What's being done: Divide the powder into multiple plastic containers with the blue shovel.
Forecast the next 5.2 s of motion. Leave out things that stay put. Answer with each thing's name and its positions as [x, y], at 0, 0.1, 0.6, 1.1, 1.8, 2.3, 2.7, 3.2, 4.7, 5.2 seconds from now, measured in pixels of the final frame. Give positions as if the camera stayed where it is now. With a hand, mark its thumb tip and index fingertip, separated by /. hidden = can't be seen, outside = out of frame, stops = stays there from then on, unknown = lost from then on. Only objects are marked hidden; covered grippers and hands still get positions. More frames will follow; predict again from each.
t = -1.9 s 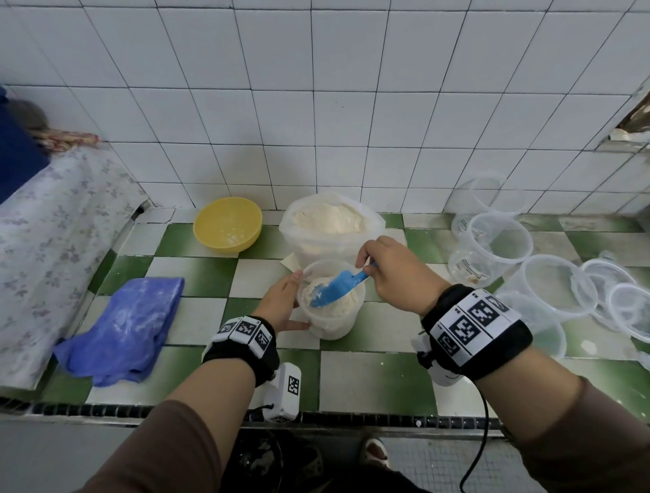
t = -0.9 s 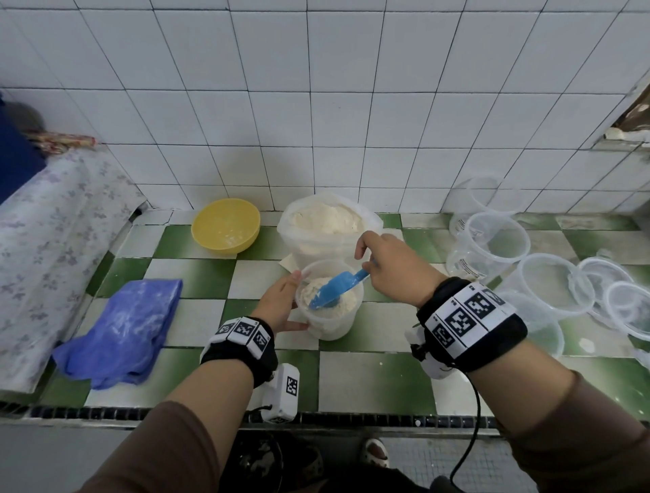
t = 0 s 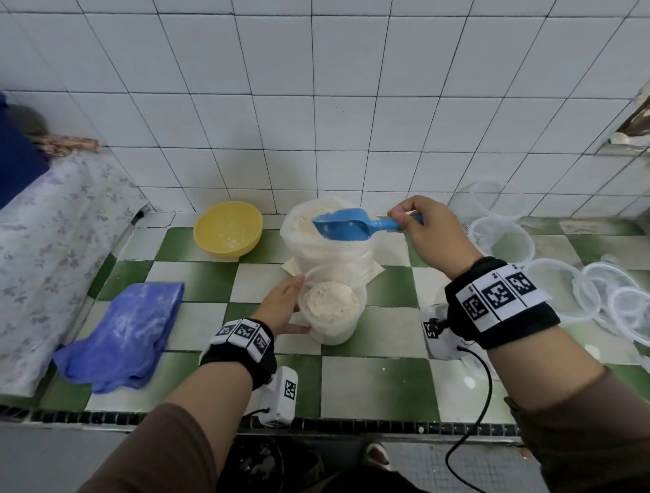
blue plastic scoop: [357, 225] [360, 217] [357, 226] [347, 236] [360, 235] stops
clear plastic container: [332, 305] [332, 305] [332, 305] [332, 305] [331, 305] [366, 307] [431, 317] [488, 337] [531, 344] [530, 337]
clear plastic container: [543, 336] [543, 336] [543, 336] [543, 336] [543, 336] [543, 336] [543, 336] [543, 336] outside outside
left hand: [302, 277]/[307, 282] [302, 277]/[308, 280] [303, 276]/[311, 281] [303, 277]/[311, 280] [302, 278]/[308, 281] [341, 281]/[346, 286] [412, 291]/[410, 287] [473, 308]/[468, 304] [508, 311]/[506, 295] [515, 296]/[511, 290]
right hand: [397, 212]/[392, 217] [398, 207]/[392, 214] [391, 222]/[381, 216] [373, 236]/[366, 234] [362, 284]/[372, 292] [402, 297]/[397, 291] [472, 307]/[466, 301] [545, 339]/[540, 333] outside outside

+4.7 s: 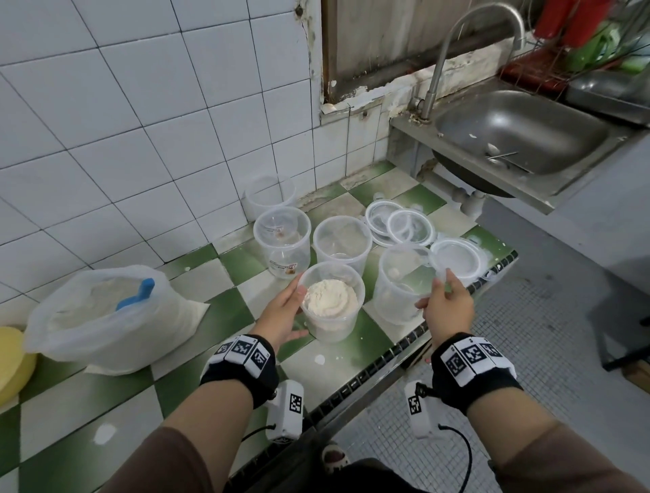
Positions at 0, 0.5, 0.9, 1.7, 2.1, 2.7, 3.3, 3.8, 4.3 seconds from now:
blue plastic scoop: [136, 295] [136, 295] [136, 295] [136, 295] [136, 295] [131, 298] [118, 290] [127, 303] [128, 314]
clear plastic container: [331, 302] [322, 293] stops
clear plastic container: [406, 284] [378, 212] [261, 274] [142, 393] [150, 397] stops
left hand: [304, 285]/[302, 271] [296, 272]/[300, 266] [172, 245]/[219, 235] [78, 405]/[84, 393] [90, 409]/[96, 399] [12, 361]/[14, 354] [61, 345]/[31, 324] [70, 349]/[47, 322] [69, 348]/[51, 322]
right hand: [437, 279]/[448, 270] [426, 206]/[425, 188] [296, 239]/[280, 224] [145, 360]/[128, 353] [151, 362]/[138, 359] [134, 293]/[144, 279] [114, 267]/[130, 268] [124, 276]/[148, 284] [128, 296]/[153, 304]

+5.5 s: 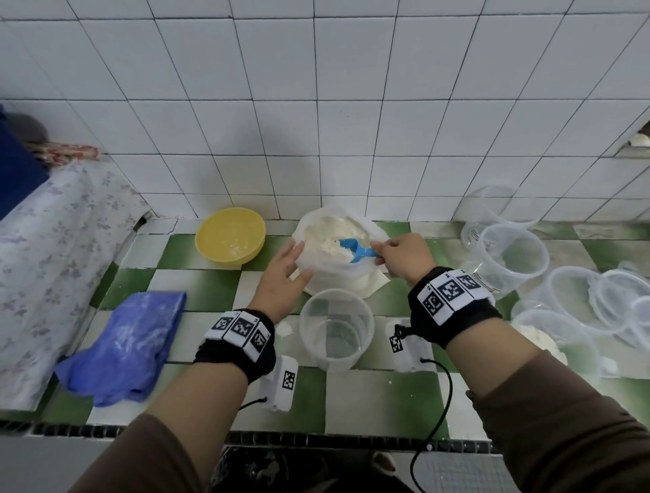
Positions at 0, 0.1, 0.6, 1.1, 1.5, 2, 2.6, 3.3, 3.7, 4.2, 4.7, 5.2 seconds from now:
blue plastic scoop: [356, 249] [358, 247] [366, 256] [353, 317] [345, 323] [350, 299] [365, 225] [339, 234] [347, 249] [340, 252] [349, 250] [358, 246]
left hand: [311, 272]/[302, 243] [311, 274]/[301, 246] [308, 281]/[299, 254] [304, 280]/[298, 254] [305, 279]/[298, 252] [302, 273]/[292, 247] [300, 254]/[280, 239] [305, 257]/[293, 240] [305, 259]/[294, 241] [304, 260]/[293, 241] [305, 263]/[290, 243] [313, 274]/[290, 248]
right hand: [372, 244]/[374, 262] [377, 241]/[378, 259] [401, 249]/[399, 257] [374, 298]/[379, 312] [372, 313]/[361, 312] [383, 281]/[379, 284] [389, 226]/[384, 220] [358, 239]/[352, 237] [364, 246]/[362, 253] [351, 250]/[351, 260] [366, 250]/[361, 256] [392, 244]/[387, 247]

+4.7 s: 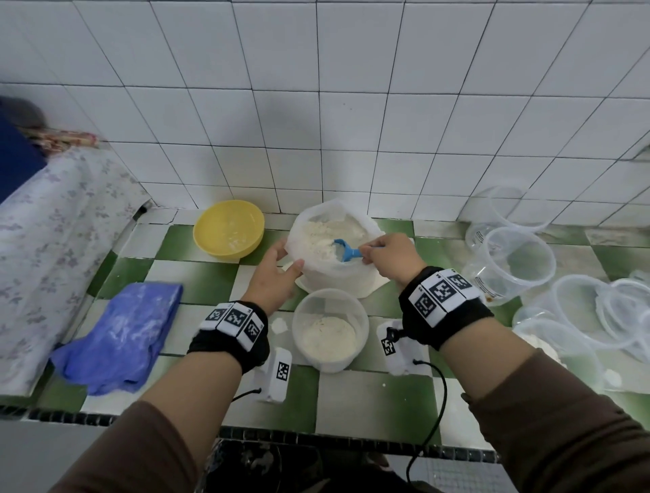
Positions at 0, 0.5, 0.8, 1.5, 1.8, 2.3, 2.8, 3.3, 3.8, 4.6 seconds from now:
blue plastic scoop: [346, 250] [354, 245] [358, 272] [341, 318] [341, 320] [345, 301] [360, 221] [358, 234] [349, 251] [337, 254]
left hand: [301, 262]/[286, 240] [308, 273]/[286, 245] [306, 277]/[287, 250] [301, 283]/[287, 256] [300, 282]/[286, 256] [296, 275]/[288, 253] [300, 256]/[279, 243] [306, 244]/[280, 230] [307, 262]/[289, 235] [305, 263]/[288, 236]
right hand: [364, 250]/[359, 256] [391, 246]/[386, 248] [402, 270]/[396, 274] [375, 313]/[358, 312] [379, 311]/[358, 305] [386, 288]/[378, 290] [396, 212]/[389, 211] [383, 228]/[371, 222] [367, 242]/[367, 250] [353, 253]/[358, 260]

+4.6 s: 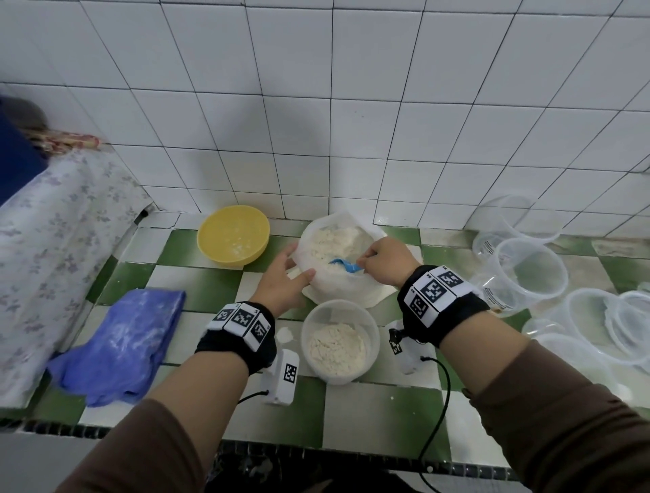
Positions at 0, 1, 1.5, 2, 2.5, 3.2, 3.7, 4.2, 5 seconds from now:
blue plastic scoop: [346, 264] [364, 277] [356, 330] [351, 331] [357, 304] [375, 239] [367, 261] [360, 264] [349, 267]
left hand: [313, 273]/[295, 244] [319, 293]/[300, 258] [315, 295]/[299, 259] [315, 292]/[300, 256] [313, 281]/[290, 250] [316, 271]/[291, 246] stops
right hand: [362, 263]/[367, 270] [410, 272]/[403, 276] [384, 317]/[380, 326] [386, 323]/[370, 318] [406, 290]/[396, 296] [413, 245]/[395, 240] [390, 258]/[386, 264] [377, 260]/[379, 269] [365, 262]/[366, 275]

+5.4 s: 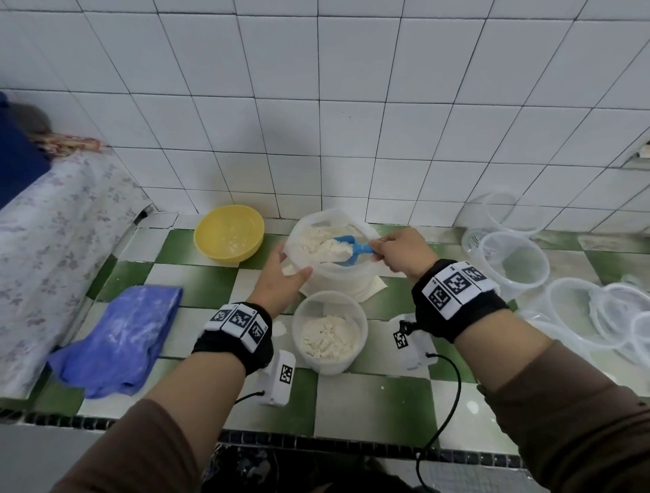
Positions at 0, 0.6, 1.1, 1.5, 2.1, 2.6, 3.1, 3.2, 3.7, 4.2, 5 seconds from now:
blue plastic scoop: [345, 249] [349, 278] [341, 312] [339, 314] [343, 277] [371, 231] [361, 248] [360, 252] [346, 258] [333, 259] [338, 260]
left hand: [309, 270]/[285, 242] [307, 286]/[289, 251] [300, 298]/[277, 262] [297, 297]/[275, 262] [290, 293]/[274, 262] [299, 268]/[273, 251] [307, 264]/[281, 244] [308, 263]/[284, 244] [307, 260]/[289, 248] [303, 266]/[290, 250] [305, 270]/[289, 240]
right hand: [373, 246]/[372, 259] [394, 267]/[385, 273] [373, 300]/[367, 303] [380, 306]/[364, 300] [392, 270]/[382, 273] [397, 236]/[395, 231] [387, 246]/[373, 240] [383, 248]/[372, 245] [360, 250]/[364, 258] [343, 251]/[347, 260] [351, 255]/[352, 266]

